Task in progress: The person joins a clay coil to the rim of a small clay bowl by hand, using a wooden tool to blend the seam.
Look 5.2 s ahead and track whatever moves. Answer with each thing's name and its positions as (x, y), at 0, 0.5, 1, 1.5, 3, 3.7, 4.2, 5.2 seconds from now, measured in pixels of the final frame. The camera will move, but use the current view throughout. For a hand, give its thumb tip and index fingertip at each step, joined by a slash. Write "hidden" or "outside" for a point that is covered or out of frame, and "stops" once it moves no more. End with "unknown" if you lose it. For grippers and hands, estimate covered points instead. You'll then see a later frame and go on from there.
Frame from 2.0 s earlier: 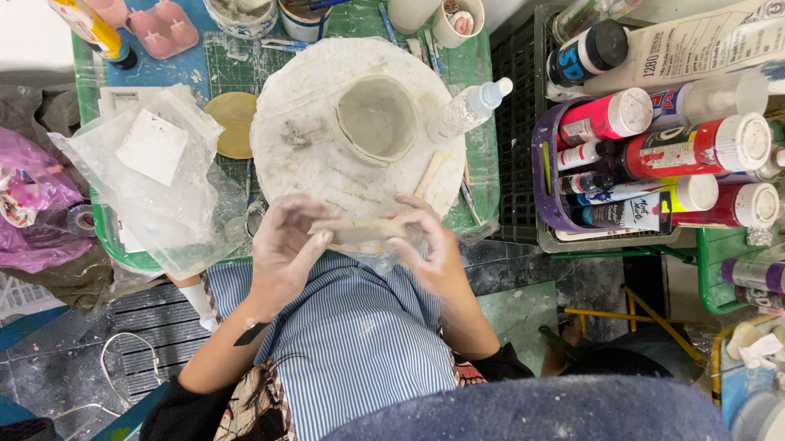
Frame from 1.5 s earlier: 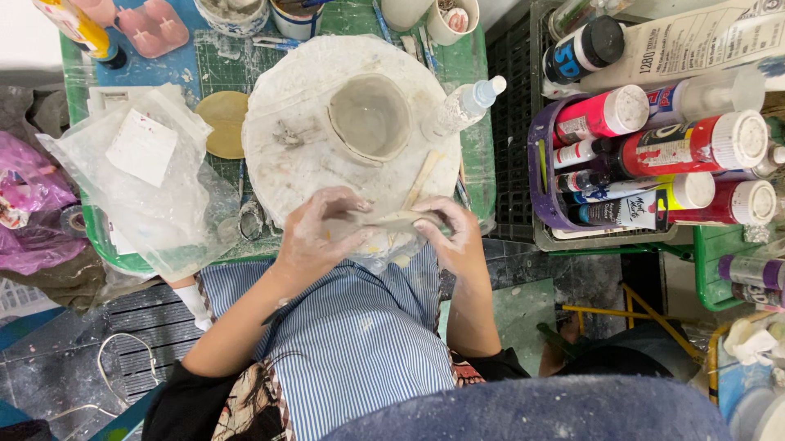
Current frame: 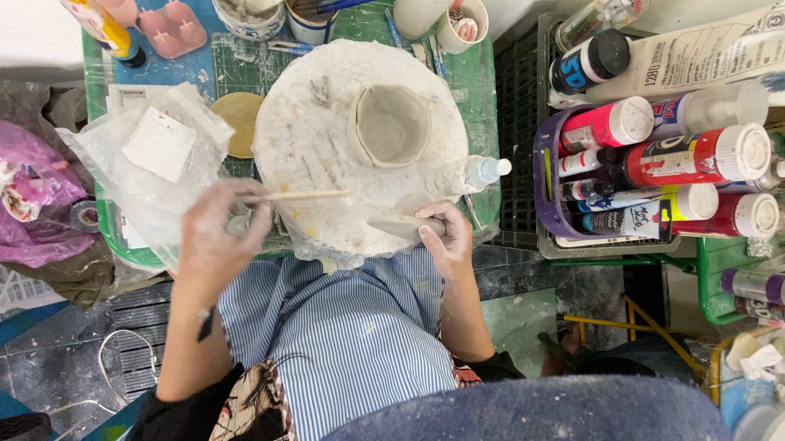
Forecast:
flat grey clay strip: (405, 227) (400, 218) (229, 203) (293, 217) (298, 216) (297, 215) (287, 219) (290, 206)
wooden modeling tool: (294, 195) (318, 171) (263, 159) (358, 210) (337, 209) (342, 212) (339, 200) (355, 211)
left hand: (270, 206)/(263, 191) (313, 186)/(305, 160) (227, 215)/(232, 195) (299, 217)/(290, 203) (307, 223)/(290, 199) (306, 222)/(293, 200) (293, 226)/(290, 211) (304, 219)/(288, 193)
right hand: (422, 226)/(423, 215) (418, 219)/(420, 208) (308, 209)/(292, 167) (367, 230)/(364, 204) (362, 235)/(346, 206) (358, 232)/(350, 209) (369, 235)/(351, 200) (336, 225)/(342, 213)

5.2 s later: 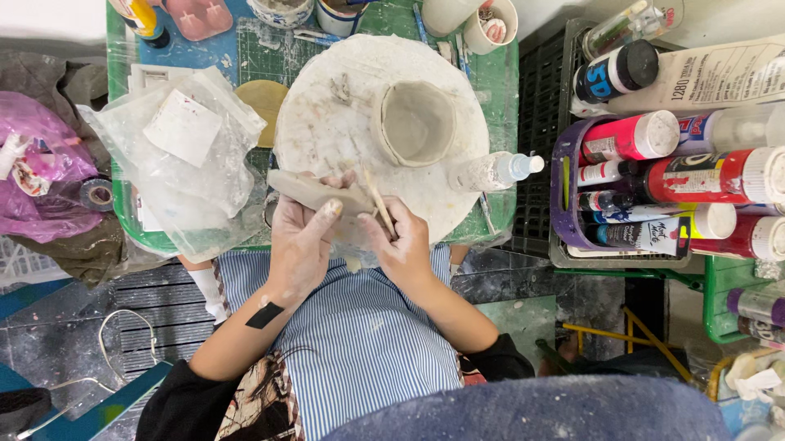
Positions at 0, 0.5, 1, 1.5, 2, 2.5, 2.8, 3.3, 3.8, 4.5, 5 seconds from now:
flat grey clay strip: (319, 194) (323, 219) (323, 205) (328, 211) (329, 212) (327, 214) (325, 214) (326, 217) (328, 216) (306, 241) (287, 183)
wooden modeling tool: (379, 203) (365, 201) (388, 203) (370, 196) (365, 194) (366, 201) (361, 200) (388, 190) (375, 206) (367, 201) (304, 132)
left hand: (332, 207)/(318, 180) (333, 231)/(321, 204) (330, 211)/(316, 195) (332, 218)/(332, 185) (333, 219)/(333, 184) (331, 221)/(331, 188) (328, 226)/(326, 192) (330, 234)/(330, 199) (330, 230)/(328, 194) (307, 258)/(306, 213) (284, 212)/(252, 156)
right hand: (362, 216)/(368, 205) (360, 214)/(368, 196) (407, 222)/(408, 202) (397, 219)/(385, 197) (397, 216)/(383, 193) (401, 233)/(387, 210) (394, 243)/(372, 208) (410, 232)/(402, 198) (401, 237)/(390, 207) (395, 241)/(379, 209) (318, 228)/(313, 192)

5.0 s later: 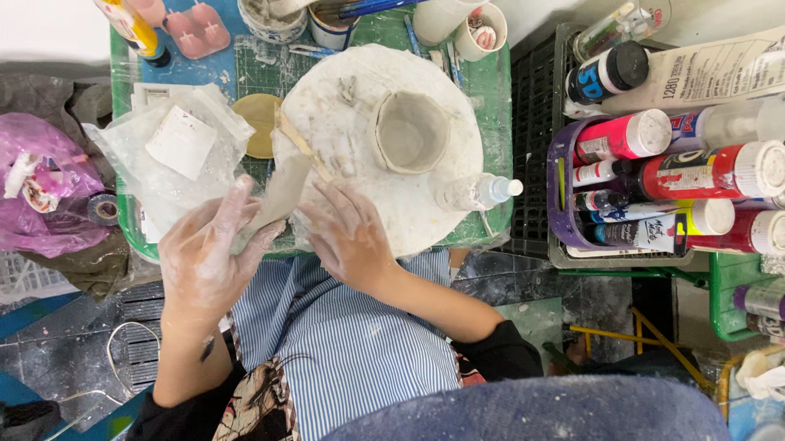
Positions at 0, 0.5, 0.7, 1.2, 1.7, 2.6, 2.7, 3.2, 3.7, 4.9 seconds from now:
flat grey clay strip: (280, 196) (367, 230) (344, 222) (326, 219) (322, 212) (335, 221) (338, 221) (327, 215) (309, 199) (320, 201)
clear spray bottle with pale blue top: (476, 192) (476, 192) (476, 192) (474, 188) (374, 245) (372, 241) (371, 228) (439, 217) (423, 222) (496, 151)
left hand: (278, 225)/(244, 172) (347, 232)/(344, 189) (305, 201)/(365, 180) (278, 189)/(337, 159) (266, 185)/(326, 151) (286, 199)/(349, 164) (290, 200)/(354, 169) (281, 190)/(337, 155) (264, 185)/(301, 144) (300, 190)/(313, 161)
right hand: (313, 239)/(307, 204) (391, 248)/(405, 251) (365, 275)/(365, 270) (454, 187)/(529, 168) (372, 259)/(360, 232) (362, 248)/(359, 212) (364, 243)/(360, 201) (416, 223)/(441, 186) (419, 229)/(399, 217) (468, 155)/(543, 136)

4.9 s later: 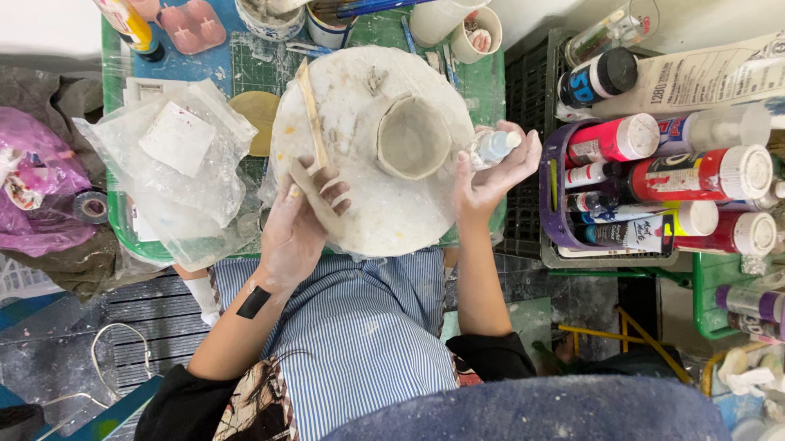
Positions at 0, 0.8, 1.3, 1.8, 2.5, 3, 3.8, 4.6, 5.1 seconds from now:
flat grey clay strip: (315, 198) (385, 220) (397, 189) (404, 191) (404, 183) (410, 184) (410, 177) (405, 216) (376, 226)
left hand: (294, 187)/(307, 158) (372, 227)/(372, 208) (363, 182)/(351, 149) (366, 175)/(351, 148) (363, 174)/(352, 140) (376, 191)/(391, 163) (371, 190)/(380, 163) (369, 211)/(382, 191) (334, 222)/(330, 187)
right hand: (462, 152)/(536, 134) (388, 229)/(404, 212) (402, 200)/(417, 187) (406, 202)/(422, 192) (410, 192)/(432, 178) (406, 189)/(431, 170) (420, 186)/(430, 159) (406, 228)/(424, 215) (389, 218)/(404, 201)

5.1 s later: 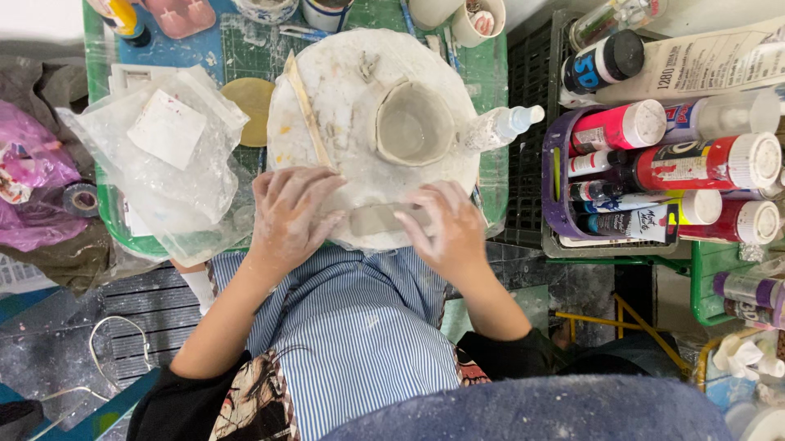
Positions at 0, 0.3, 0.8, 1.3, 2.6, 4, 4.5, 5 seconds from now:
flat grey clay strip: (383, 219) (405, 217) (412, 213) (418, 208) hidden (391, 235) (378, 228) (363, 220)
left hand: (341, 215)/(337, 179) (322, 209)/(293, 181) (298, 191)/(274, 171) (306, 186)/(285, 170) (291, 184)/(274, 161) (381, 243)/(382, 223) (394, 193)/(388, 119) (317, 143)/(348, 84)
right hand: (396, 212)/(412, 195) (310, 222)/(300, 178) (320, 221)/(304, 171) (327, 257)/(290, 197) (375, 258)/(342, 217) (476, 166)/(432, 183) (436, 186)/(420, 167) (448, 154)/(424, 154)

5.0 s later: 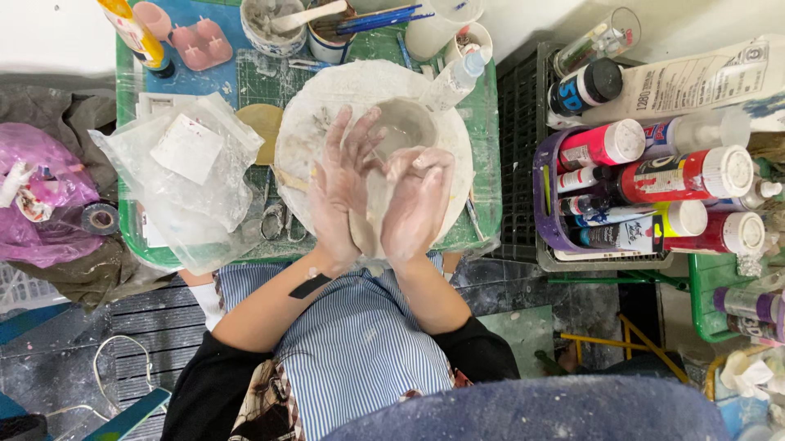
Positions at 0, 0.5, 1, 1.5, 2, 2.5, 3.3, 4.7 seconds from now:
flat grey clay strip: (361, 230) (346, 226) (373, 225) (380, 224) (337, 218) (401, 229) (353, 186) (353, 196)
left hand: (318, 159)/(347, 107) (270, 164)/(326, 90) (289, 147)/(328, 91) (362, 186)/(376, 110) (282, 149)/(343, 88) (325, 178)/(384, 131) (310, 186)/(348, 109) (286, 166)/(374, 123)
right hand: (438, 168)/(416, 168) (367, 224)/(367, 191) (371, 245)/(386, 197) (435, 174)/(386, 159) (439, 188)/(409, 156) (479, 188)/(434, 203) (390, 194)/(385, 116) (382, 230)/(406, 184)

